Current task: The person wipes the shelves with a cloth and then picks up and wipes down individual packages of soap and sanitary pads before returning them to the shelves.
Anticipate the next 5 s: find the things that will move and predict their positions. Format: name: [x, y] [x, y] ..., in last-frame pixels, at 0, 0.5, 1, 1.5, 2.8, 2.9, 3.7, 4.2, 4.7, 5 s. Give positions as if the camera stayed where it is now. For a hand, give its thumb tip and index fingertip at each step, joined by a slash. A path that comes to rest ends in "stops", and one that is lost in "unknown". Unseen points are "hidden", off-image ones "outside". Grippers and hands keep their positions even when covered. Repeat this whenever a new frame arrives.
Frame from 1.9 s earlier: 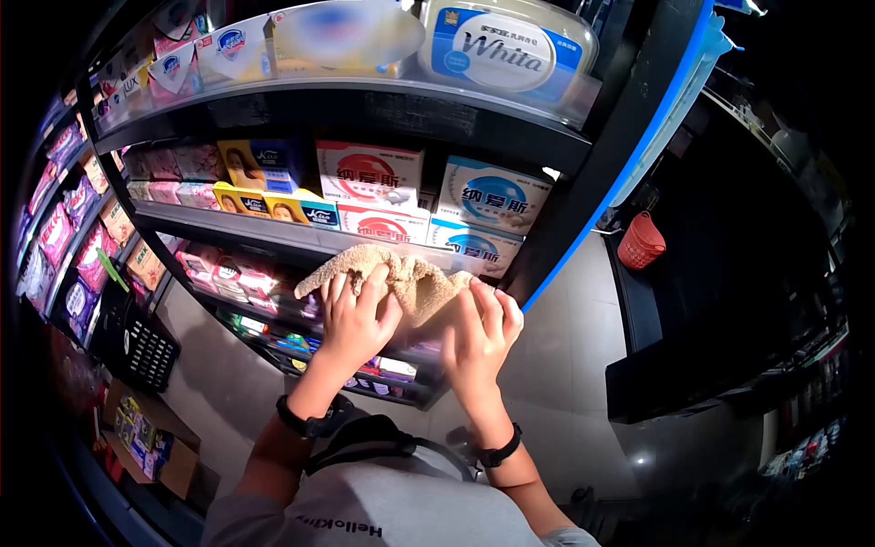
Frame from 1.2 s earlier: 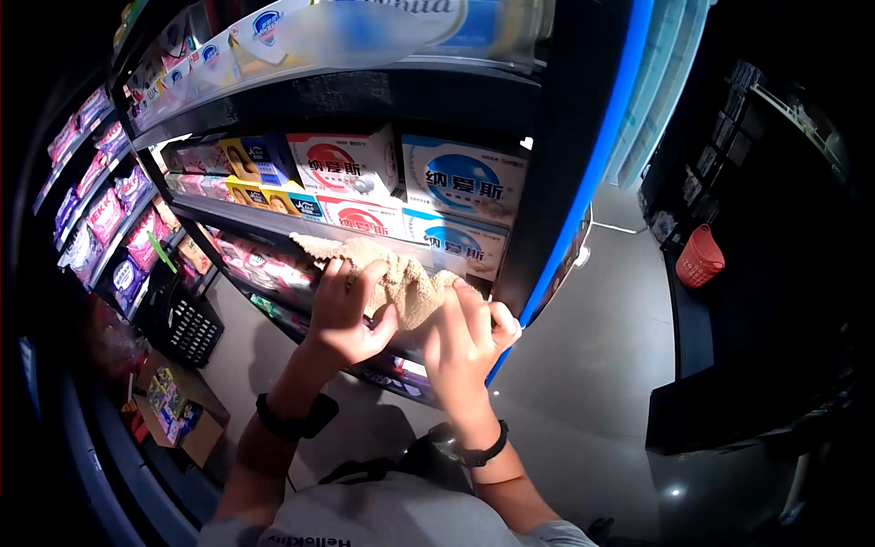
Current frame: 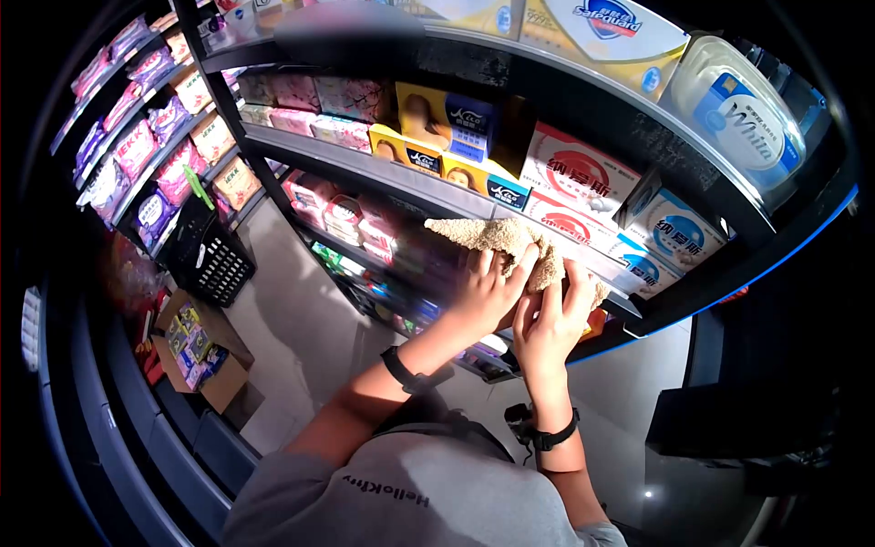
tan cleaning cloth: [517, 246] [526, 252] [393, 191] [303, 164] [301, 162] [307, 163] [372, 183] [322, 175] [366, 261] [413, 326]
left hand: [525, 284]/[526, 246] [523, 279]/[541, 251] [388, 223]/[394, 183] [300, 173]/[298, 146] [296, 174]/[294, 144] [306, 178]/[304, 146] [355, 202]/[361, 174] [293, 178]/[296, 156] [325, 259]/[333, 255] [344, 325]/[361, 333]
right hand: [536, 294]/[551, 268] [545, 296]/[555, 270] [405, 220]/[414, 198] [313, 191]/[308, 160] [318, 182]/[314, 159] [326, 184]/[322, 159] [422, 224]/[417, 197] [376, 216]/[366, 186] [388, 272]/[395, 259] [461, 330]/[462, 299]

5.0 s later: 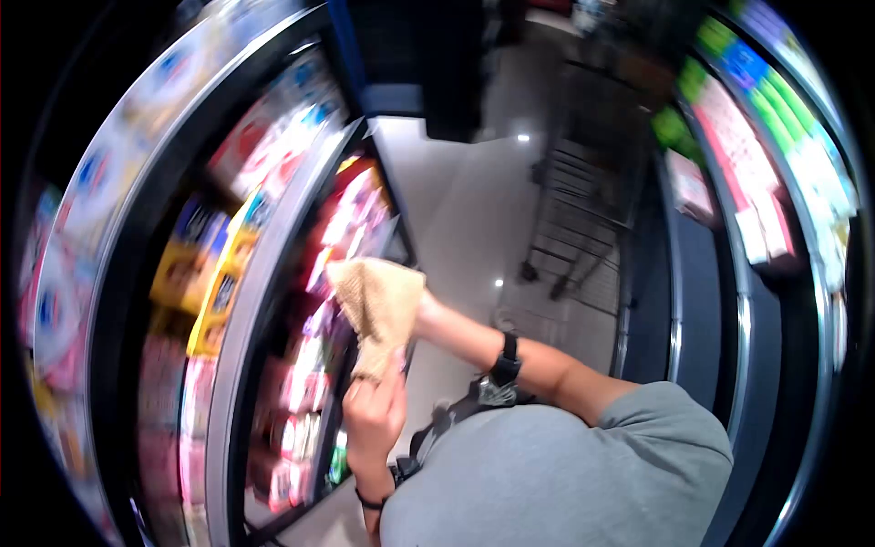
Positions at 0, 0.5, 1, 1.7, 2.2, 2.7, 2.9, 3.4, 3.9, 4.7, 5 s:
tan cleaning cloth: [379, 304] [539, 215] [692, 316] [724, 360] [772, 360] [751, 373] [752, 360] [742, 383] [716, 500] [714, 501] [717, 510]
left hand: [394, 378]/[396, 348] [487, 275]/[510, 244] [663, 276]/[677, 280] [730, 310]/[729, 316] [783, 326]/[784, 317] [755, 367]/[757, 367] [760, 358]/[760, 357] [757, 380]/[755, 371] [725, 497]/[729, 490] [726, 492]/[731, 488] [716, 503]/[725, 498]
right hand: [375, 262]/[347, 267] [548, 186]/[533, 179] [697, 329]/[695, 317] [728, 400]/[722, 392] [774, 394]/[770, 385] [750, 374]/[754, 381] [765, 360]/[763, 360] [752, 379]/[753, 388] [724, 498]/[723, 506] [729, 497]/[729, 502] [717, 512]/[723, 511]

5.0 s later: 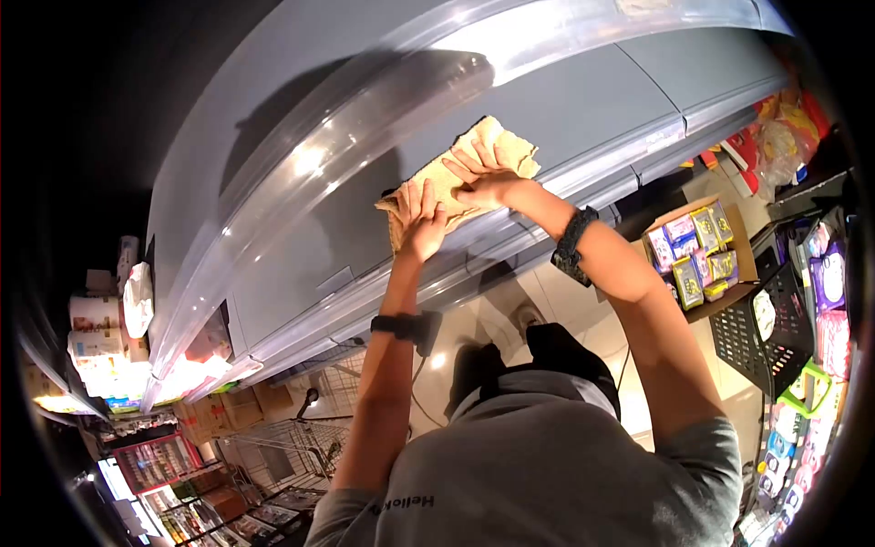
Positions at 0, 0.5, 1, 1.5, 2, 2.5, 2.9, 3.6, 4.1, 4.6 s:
tan cleaning cloth: [453, 182] [442, 156] [408, 193] [520, 140] [518, 141] [454, 175] [444, 179] [425, 172] [447, 185] [433, 190]
left hand: [445, 202]/[428, 176] [429, 165]/[412, 139] [410, 225]/[392, 203] [525, 163]/[509, 130] [517, 166]/[499, 138] [453, 197]/[437, 172] [446, 198]/[429, 175] [428, 188]/[413, 167] [436, 215]/[424, 182] [417, 196]/[412, 182]
right hand: [454, 192]/[447, 160] [428, 168]/[435, 132] [407, 208]/[407, 177] [522, 144]/[523, 121] [519, 146]/[521, 121] [457, 182]/[463, 146] unknown

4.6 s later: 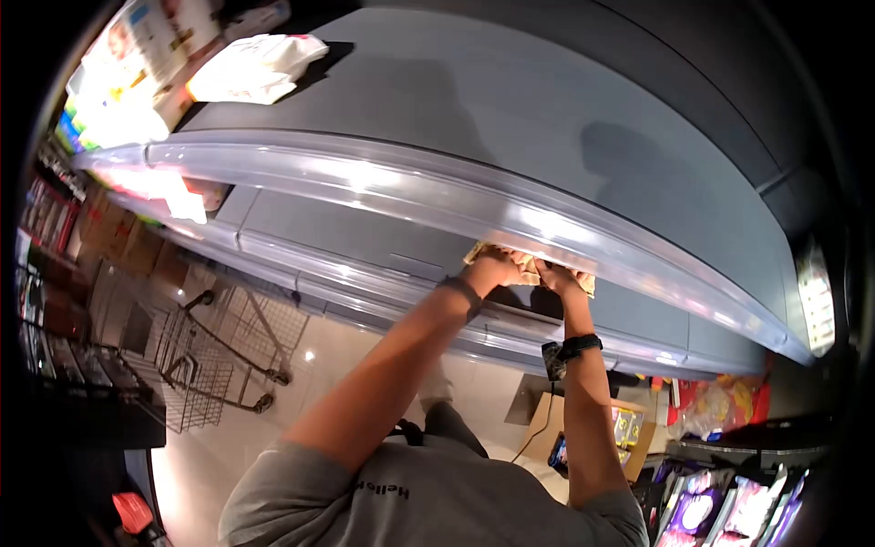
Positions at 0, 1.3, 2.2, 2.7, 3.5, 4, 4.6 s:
tan cleaning cloth: [529, 269] [348, 210] [344, 192] [355, 211] [361, 220] [358, 210] [356, 220]
left hand: [522, 264]/[522, 250] [345, 221]/[326, 204] [332, 195]/[318, 179] [349, 223]/[340, 197] [350, 245]/[349, 218] [346, 222]/[342, 200] [357, 232]/[350, 210]
right hand: [533, 255]/[546, 251] [351, 222]/[358, 196] [355, 198]/[358, 173] [356, 238]/[360, 214] [379, 243]/[376, 221] [371, 234]/[372, 208] [362, 224]/[364, 210]

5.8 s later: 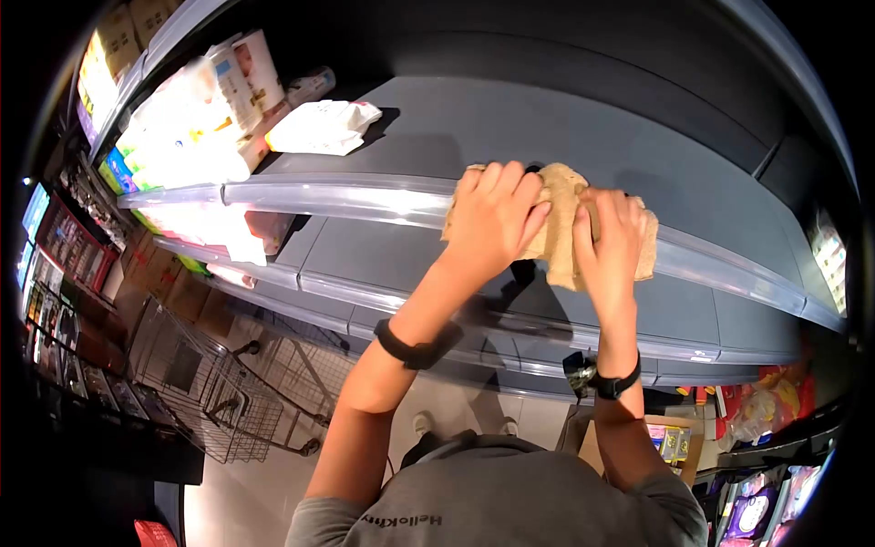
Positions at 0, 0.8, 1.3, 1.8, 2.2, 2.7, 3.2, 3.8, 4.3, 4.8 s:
tan cleaning cloth: [558, 219] [347, 192] [350, 189] [544, 214] [729, 265] [781, 284] [677, 263] [413, 196] [522, 205] [573, 153]
left hand: [541, 201]/[532, 186] [332, 178]/[326, 164] [333, 174]/[325, 165] [529, 195]/[520, 183] [723, 251]/[715, 244] [775, 295]/[784, 269] [662, 284]/[667, 242] [400, 215]/[376, 168] [520, 189]/[493, 183] [570, 146]/[547, 123]
right hand: [586, 207]/[585, 197] [352, 168]/[359, 167] [357, 182]/[360, 172] [551, 209]/[555, 191] [737, 265]/[740, 256] [781, 294]/[792, 276] [674, 291]/[694, 255] [428, 220]/[430, 172] [543, 205]/[547, 175] [582, 159]/[583, 136]

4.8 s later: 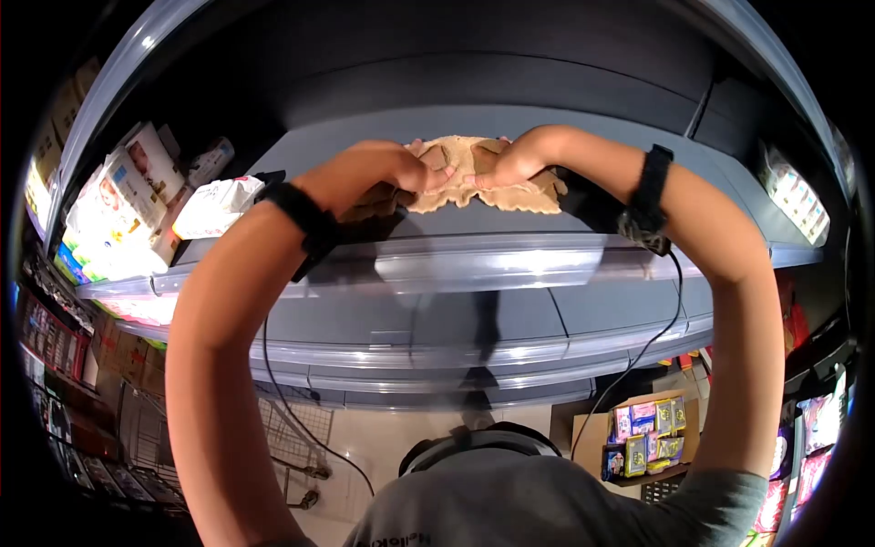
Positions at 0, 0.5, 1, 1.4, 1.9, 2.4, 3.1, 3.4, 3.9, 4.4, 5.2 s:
tan cleaning cloth: [459, 174] [476, 217] [323, 423] outside hidden hidden hidden hidden hidden hidden hidden
left hand: [453, 168]/[431, 147] [419, 230]/[430, 212] [333, 433]/[303, 405] outside unknown
right hand: [461, 182]/[469, 151] [511, 206]/[500, 201] [336, 431]/[314, 397] outside unknown

